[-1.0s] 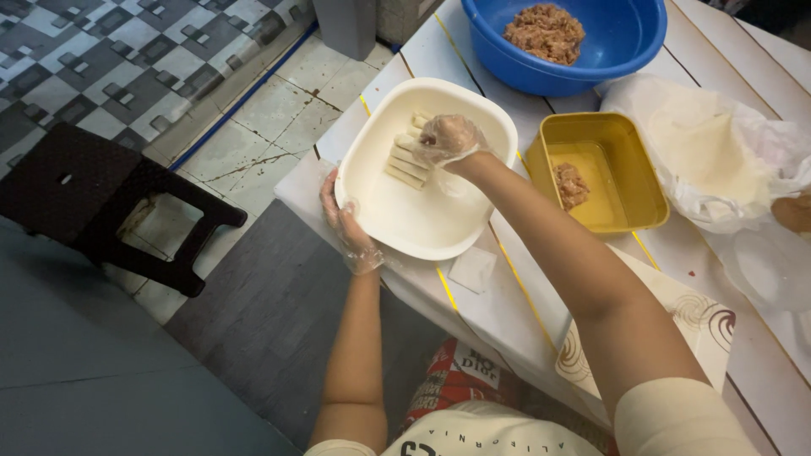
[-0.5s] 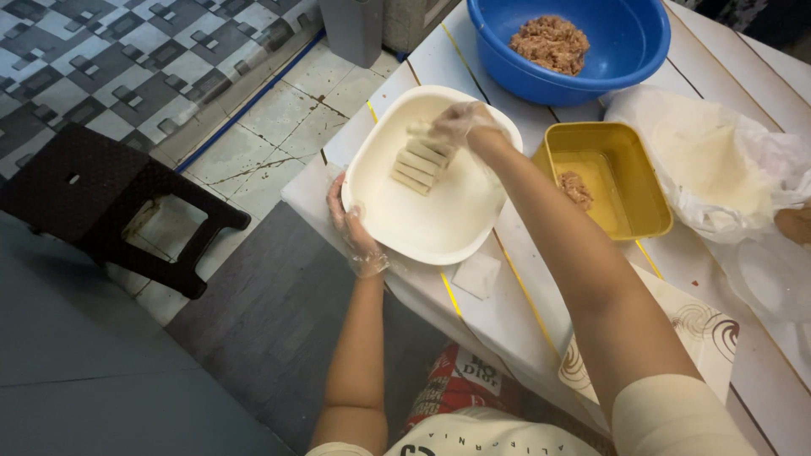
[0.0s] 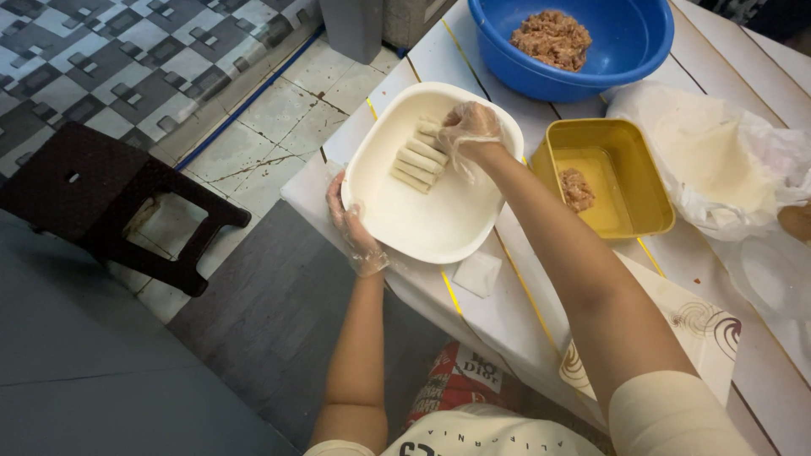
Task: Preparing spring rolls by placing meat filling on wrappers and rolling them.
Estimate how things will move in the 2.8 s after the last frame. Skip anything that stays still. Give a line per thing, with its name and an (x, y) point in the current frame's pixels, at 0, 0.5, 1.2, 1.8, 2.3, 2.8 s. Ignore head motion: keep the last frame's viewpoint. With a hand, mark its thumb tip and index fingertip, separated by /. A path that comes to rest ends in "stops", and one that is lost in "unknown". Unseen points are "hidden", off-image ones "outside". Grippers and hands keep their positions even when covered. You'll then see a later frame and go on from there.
right hand: (438, 135)/(443, 128) (437, 135)/(440, 125) (433, 128)/(444, 127) (429, 132)/(435, 123) (420, 156)/(420, 144) (460, 112)/(451, 102)

